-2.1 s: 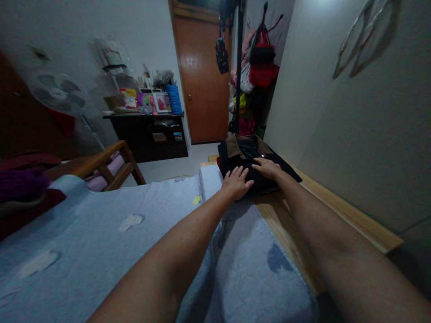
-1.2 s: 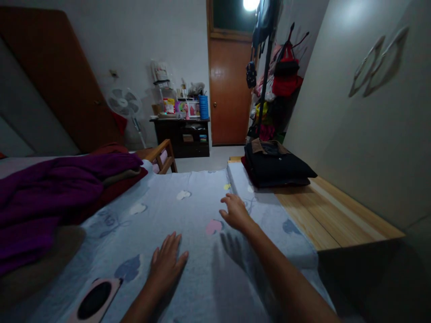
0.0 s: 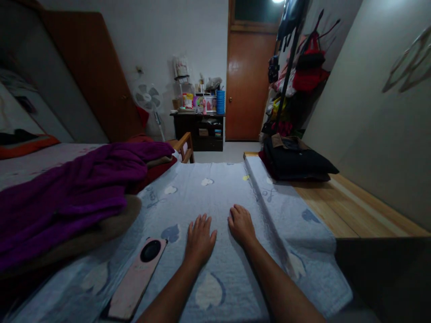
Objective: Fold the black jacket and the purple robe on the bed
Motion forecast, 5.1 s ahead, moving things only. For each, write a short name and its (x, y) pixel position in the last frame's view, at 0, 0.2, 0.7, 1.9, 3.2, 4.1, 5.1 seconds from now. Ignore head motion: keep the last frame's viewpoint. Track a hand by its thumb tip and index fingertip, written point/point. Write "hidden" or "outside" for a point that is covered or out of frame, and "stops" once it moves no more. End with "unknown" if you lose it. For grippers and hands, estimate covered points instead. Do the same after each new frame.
purple fleece robe: (77, 187) (77, 187) (77, 187) (80, 187) (143, 202) (148, 203) (158, 203)
left hand: (213, 231)/(210, 219) (213, 231)/(211, 219) (213, 233)/(212, 221) (108, 201)/(112, 192) (222, 220)/(223, 221) (214, 230)/(214, 215) (232, 229)/(230, 214)
right hand: (230, 218)/(230, 210) (230, 218)/(230, 210) (230, 217)/(230, 210) (231, 217)/(230, 210) (225, 221)/(226, 206) (229, 217)/(228, 211) (236, 212)/(234, 201)

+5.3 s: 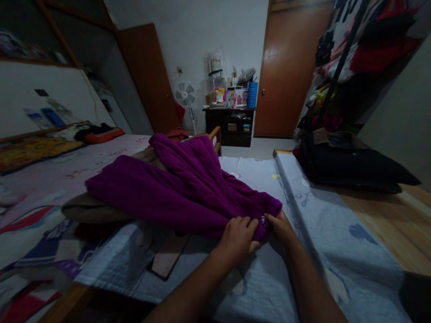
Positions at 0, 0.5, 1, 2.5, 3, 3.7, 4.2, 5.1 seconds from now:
purple fleece robe: (192, 188) (196, 187) (196, 187) (214, 205) (227, 211) (226, 212) (233, 207) (236, 211)
left hand: (257, 245)/(258, 222) (180, 205)/(192, 196) (236, 220)/(246, 213) (241, 198)/(240, 190) (232, 237)/(241, 202) (215, 218)/(218, 214) (236, 239)/(242, 217) (213, 198)/(219, 180)
right hand: (263, 213)/(264, 199) (274, 205)/(277, 197) unknown

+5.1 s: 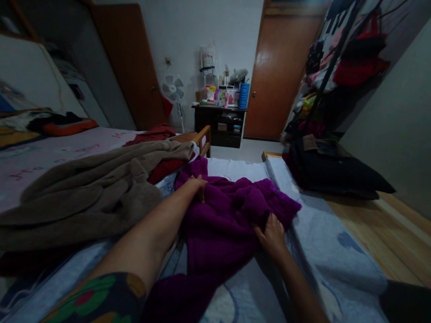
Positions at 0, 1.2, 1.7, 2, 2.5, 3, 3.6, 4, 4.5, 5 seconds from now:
purple fleece robe: (226, 220) (231, 219) (242, 220) (240, 220) (252, 207) (248, 216) (238, 220) (233, 221) (231, 219) (217, 216)
left hand: (200, 206)/(208, 184) (216, 191)/(212, 184) (220, 221)/(213, 200) unknown
right hand: (255, 223)/(263, 210) (265, 210)/(277, 194) unknown

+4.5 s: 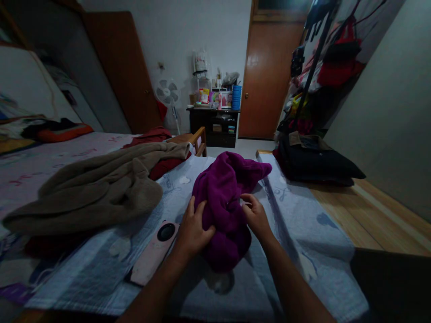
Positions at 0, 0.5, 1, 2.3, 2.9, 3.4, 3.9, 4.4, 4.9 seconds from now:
purple fleece robe: (224, 205) (212, 204) (212, 207) (206, 208) (209, 209) (207, 201) (207, 204) (207, 199) (214, 203)
left hand: (211, 223)/(206, 202) (178, 212)/(177, 200) (191, 201)/(195, 193) (184, 170)/(181, 179) (215, 173)/(209, 160) (200, 166)/(196, 160) (203, 182)/(205, 170) (220, 226)/(228, 205) (235, 192)/(236, 189)
right hand: (242, 207)/(239, 198) (235, 224)/(235, 206) (240, 218)/(237, 206) (238, 214)/(237, 206) (230, 210)/(236, 199) (249, 196)/(250, 183) (257, 211)/(258, 197) (252, 202)/(254, 186) (273, 170)/(272, 154)

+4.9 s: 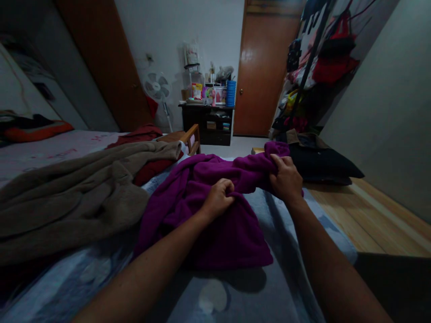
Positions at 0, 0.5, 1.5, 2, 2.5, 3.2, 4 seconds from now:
purple fleece robe: (209, 211) (214, 213) (216, 215) (216, 212) (223, 200) (220, 207) (217, 207)
left hand: (232, 198)/(233, 195) (218, 197)/(221, 185) (194, 166)/(196, 159) (197, 164)/(192, 163) (195, 148)/(188, 143) (202, 175)/(200, 172) (209, 243)/(219, 221)
right hand: (272, 173)/(271, 155) (271, 189)/(274, 180) (247, 169)/(245, 166) (251, 169)/(250, 169) (255, 150)/(257, 147) (241, 173)/(242, 170) (263, 196)/(259, 184)

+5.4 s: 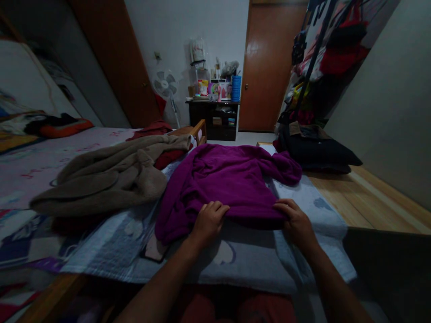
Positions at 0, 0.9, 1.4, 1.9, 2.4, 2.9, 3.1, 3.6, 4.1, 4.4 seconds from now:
left hand: (223, 216)/(230, 209) (179, 240)/(188, 210) unknown
right hand: (287, 222)/(269, 206) (236, 220)/(238, 207) unknown

